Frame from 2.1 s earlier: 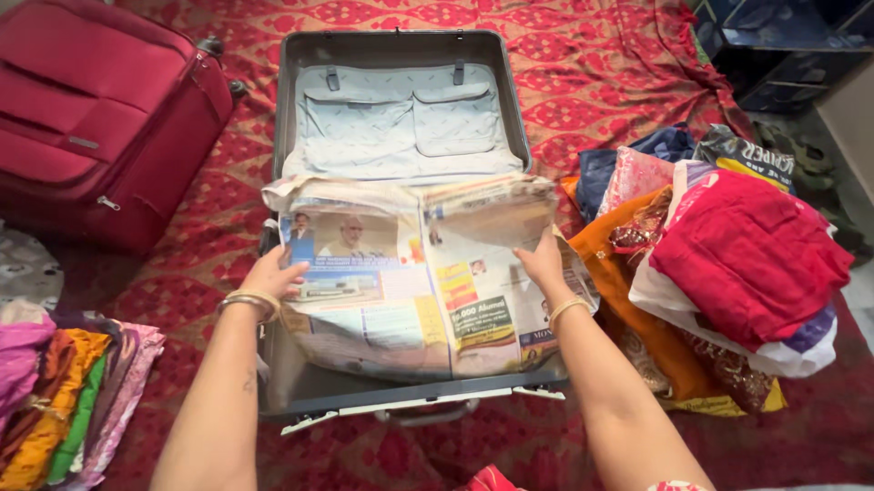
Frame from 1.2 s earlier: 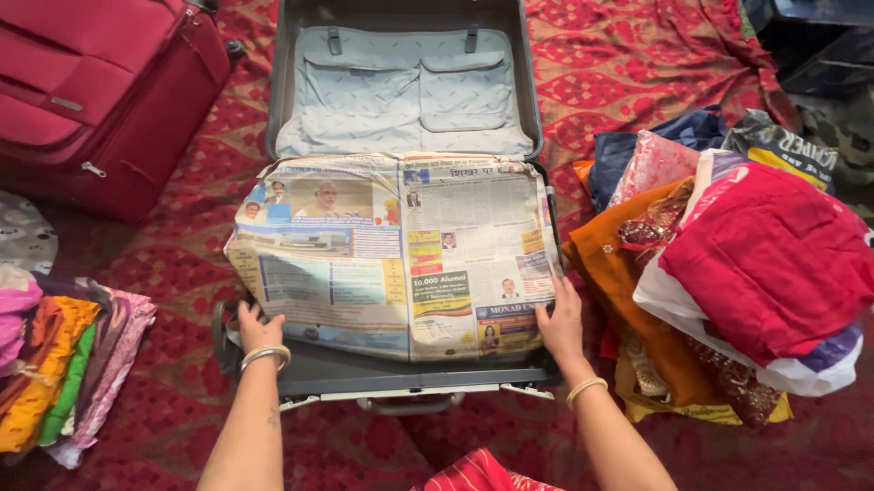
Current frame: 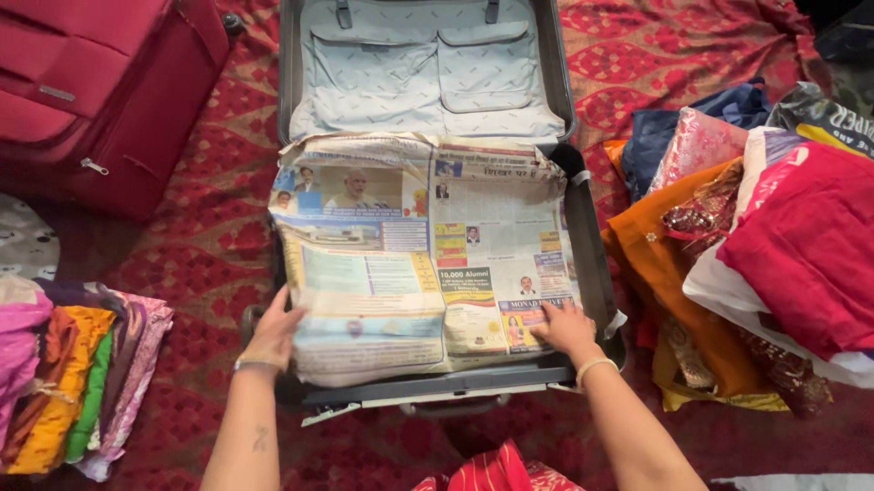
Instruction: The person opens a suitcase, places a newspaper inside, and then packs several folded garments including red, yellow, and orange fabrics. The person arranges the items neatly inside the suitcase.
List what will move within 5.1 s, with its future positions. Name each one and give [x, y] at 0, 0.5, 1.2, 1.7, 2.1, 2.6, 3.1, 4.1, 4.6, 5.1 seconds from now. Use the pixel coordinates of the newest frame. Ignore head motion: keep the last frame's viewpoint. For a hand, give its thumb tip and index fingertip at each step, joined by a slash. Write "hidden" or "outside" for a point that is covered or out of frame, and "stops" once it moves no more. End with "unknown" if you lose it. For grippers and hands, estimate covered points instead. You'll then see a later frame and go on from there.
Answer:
newspaper sheet: [432, 256] [431, 270] [439, 270] [439, 278] [440, 285] [437, 284] [437, 291] [437, 293] [439, 276] [434, 268]
left hand: [306, 313]/[290, 286] [287, 319]/[264, 286] [318, 348]/[317, 308] [388, 354]/[388, 294] [364, 358]/[342, 298] [414, 246]/[396, 208] [393, 211]/[368, 178] [354, 221]/[323, 180] [361, 346]/[351, 284] [345, 377]/[334, 311]
right hand: [532, 331]/[543, 301] [549, 331]/[567, 296] [584, 286]/[584, 282] [475, 312]/[479, 273] [555, 346]/[536, 294] [454, 238]/[452, 202] [491, 204]/[508, 180] [522, 197]/[544, 173] [485, 344]/[482, 285] [523, 355]/[528, 326]

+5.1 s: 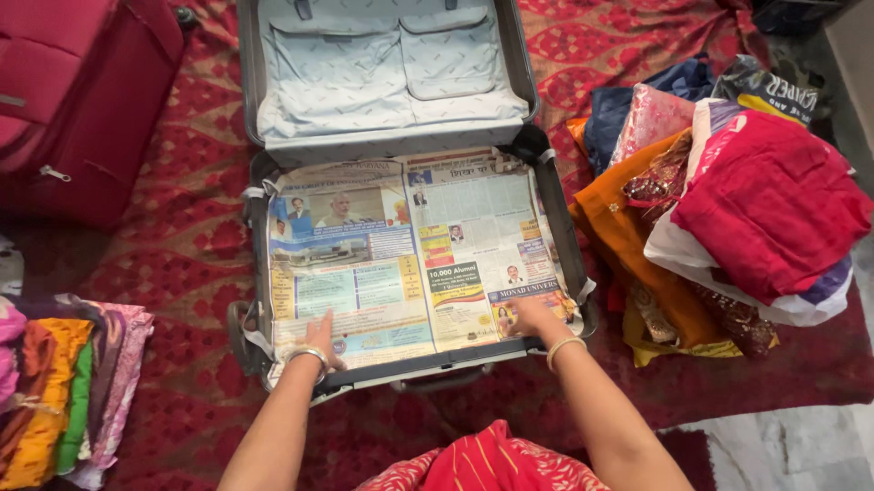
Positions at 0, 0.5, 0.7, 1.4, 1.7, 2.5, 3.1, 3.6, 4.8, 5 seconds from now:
left hand: [341, 370]/[325, 308] [330, 330]/[309, 309] [329, 327]/[318, 308] [380, 324]/[372, 275] [335, 323]/[329, 272] [359, 219]/[332, 170] [344, 224]/[315, 183] [351, 321]/[338, 264] [389, 370]/[372, 330] [421, 383]/[405, 343]
right hand: [509, 332]/[511, 305] [540, 328]/[541, 320] [519, 313]/[523, 298] [432, 322]/[421, 282] [464, 297]/[457, 251] [447, 196]/[455, 159] [483, 198]/[489, 164] [501, 297]/[507, 246] [556, 340]/[558, 320] [557, 347]/[556, 326]

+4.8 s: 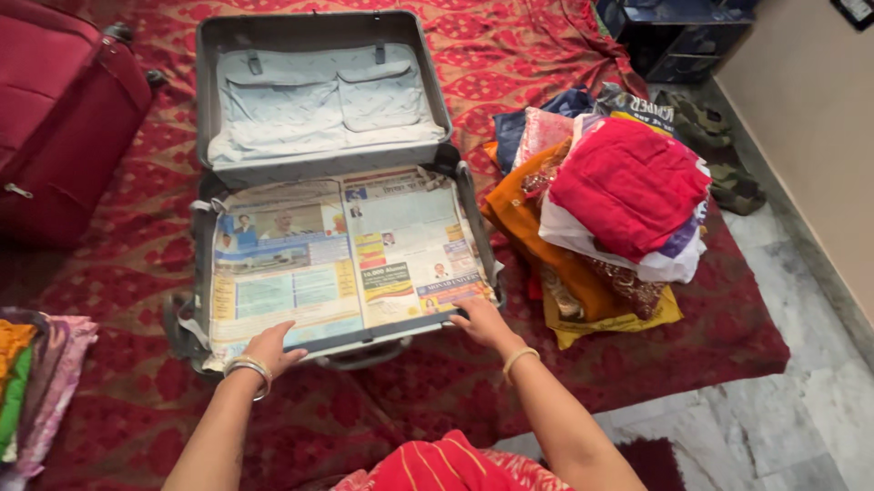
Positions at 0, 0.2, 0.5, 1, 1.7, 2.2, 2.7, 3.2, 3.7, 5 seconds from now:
folded red garment: [628, 187] [628, 187] [628, 187] [628, 187] [628, 187] [628, 187] [633, 194] [609, 197] [591, 214] [470, 218]
left hand: [303, 355]/[290, 321] [332, 365]/[320, 331] [351, 371]/[335, 337] [354, 370]/[335, 323] [392, 349]/[388, 308] [404, 333]/[396, 303] [475, 306]/[469, 276] [579, 254]/[562, 217] [552, 218]/[552, 217] [432, 268]/[422, 251]
right hand: [453, 319]/[456, 304] [453, 324]/[454, 308] [443, 334]/[443, 316] [440, 335]/[443, 317] [442, 337]/[449, 316] [544, 241]/[566, 210] [592, 233]/[599, 202] [667, 199]/[669, 196] [614, 203]/[635, 186] [509, 198]/[499, 175]

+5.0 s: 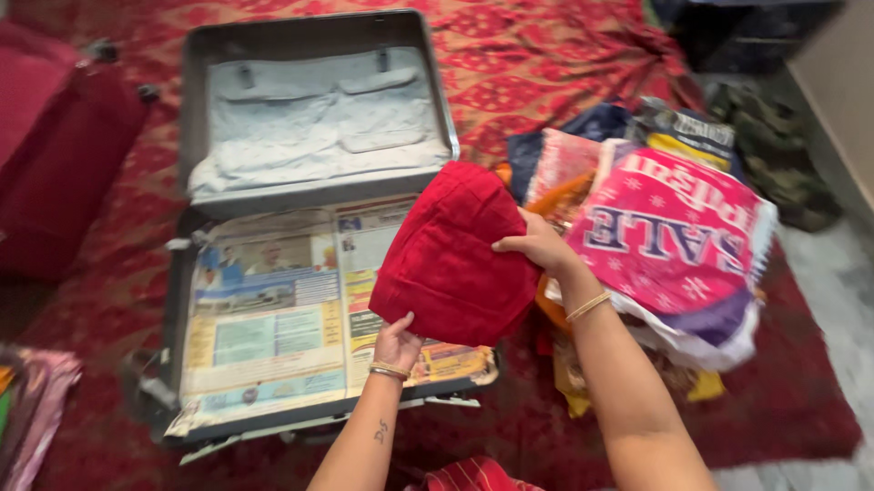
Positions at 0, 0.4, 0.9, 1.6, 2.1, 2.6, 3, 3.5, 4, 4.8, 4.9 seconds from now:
folded red garment: [457, 256] [401, 247] [410, 253] stops
pink and white SALE plastic bag: [662, 243] [662, 243] [662, 243] [662, 243] [662, 243] [656, 223] [629, 219] [650, 208] [638, 219] [611, 240] [598, 242]
folded orange garment with silver motifs: hidden hidden hidden hidden hidden hidden hidden [677, 264] [621, 272] [652, 330] [631, 339]
left hand: [412, 314]/[404, 290] [397, 310]/[400, 309] [387, 290]/[370, 286] [412, 323]/[406, 291] [433, 317]/[429, 281] [542, 330]/[557, 308] [599, 313]/[585, 285] [619, 226]/[617, 213] [610, 269]/[594, 258] [610, 276]/[597, 263] [597, 274]/[586, 262]
right hand: [497, 246]/[488, 211] [418, 220]/[413, 179] [425, 301]/[433, 267] [420, 306]/[424, 272] [443, 296]/[449, 267] [610, 284]/[613, 275] [688, 287]/[677, 295] [763, 261]/[752, 257] [619, 277]/[636, 249] [623, 324]/[611, 301] [608, 332]/[596, 308]

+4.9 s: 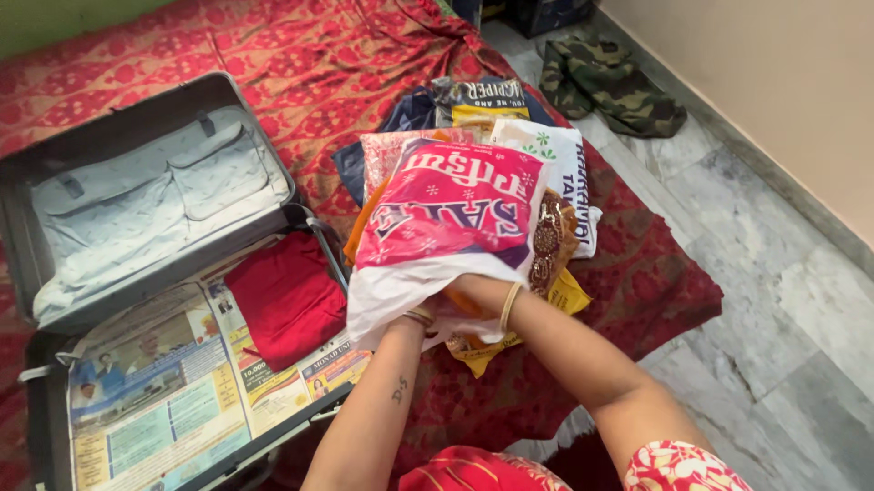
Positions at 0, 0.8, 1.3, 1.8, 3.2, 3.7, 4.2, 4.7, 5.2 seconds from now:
pink and white SALE plastic bag: [448, 225] [436, 248] [425, 223] [491, 164] [431, 188] stops
folded orange garment with silver motifs: [462, 300] [379, 283] [331, 274] [274, 240] [112, 441] [163, 403] [156, 368] [156, 374] [110, 356]
small folded plain yellow garment: hidden hidden hidden [344, 201] [284, 233] stops
left hand: [424, 255]/[423, 248] [443, 267]/[446, 257] [367, 258]/[362, 248] [251, 244]/[227, 223] outside/[21, 458] [103, 440]/[100, 422] [104, 404]/[62, 393] [117, 410]/[91, 404] [38, 393]/[28, 373]
right hand: [432, 302]/[424, 285] [503, 160]/[516, 152] [514, 125]/[520, 132] [594, 108]/[595, 115] [224, 363]/[209, 362] [214, 372]/[213, 343] [204, 361]/[213, 324] [184, 356]/[193, 319] [158, 341]/[146, 334]

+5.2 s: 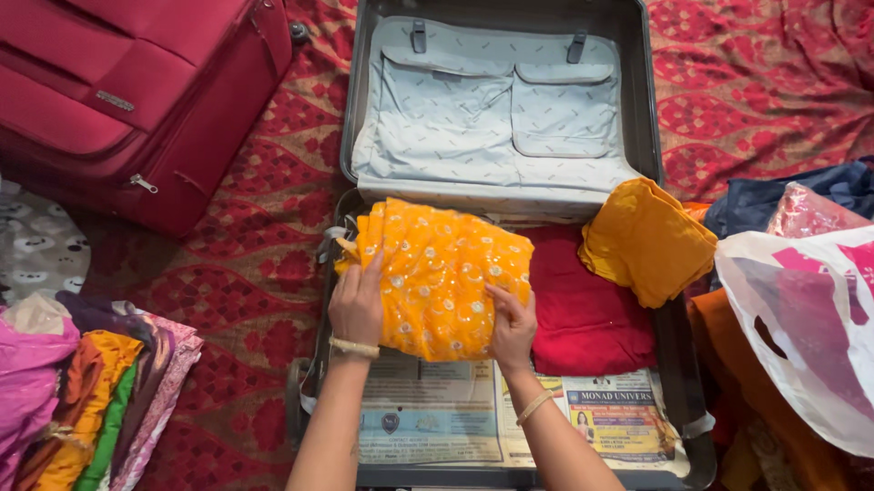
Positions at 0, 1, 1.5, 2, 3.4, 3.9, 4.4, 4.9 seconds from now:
pink and white SALE plastic bag: [817, 321] [817, 321] [817, 321] [817, 321] [822, 307] [689, 227] [346, 215] [156, 321]
small folded plain yellow garment: [647, 241] [647, 241] [635, 238] [590, 283] [576, 308] stops
left hand: [372, 283]/[376, 258] [401, 336]/[410, 301] [413, 339]/[409, 295] [529, 354]/[531, 304] [767, 342]/[747, 321] [707, 426]/[678, 363] [297, 418]/[282, 394] [141, 446]/[96, 445]
right hand: [497, 301]/[492, 287] [451, 292]/[458, 255] [649, 242]/[677, 215] [653, 302]/[665, 287] [851, 489]/[847, 464] [690, 462]/[681, 452] [343, 462]/[311, 457] [258, 489]/[229, 463]

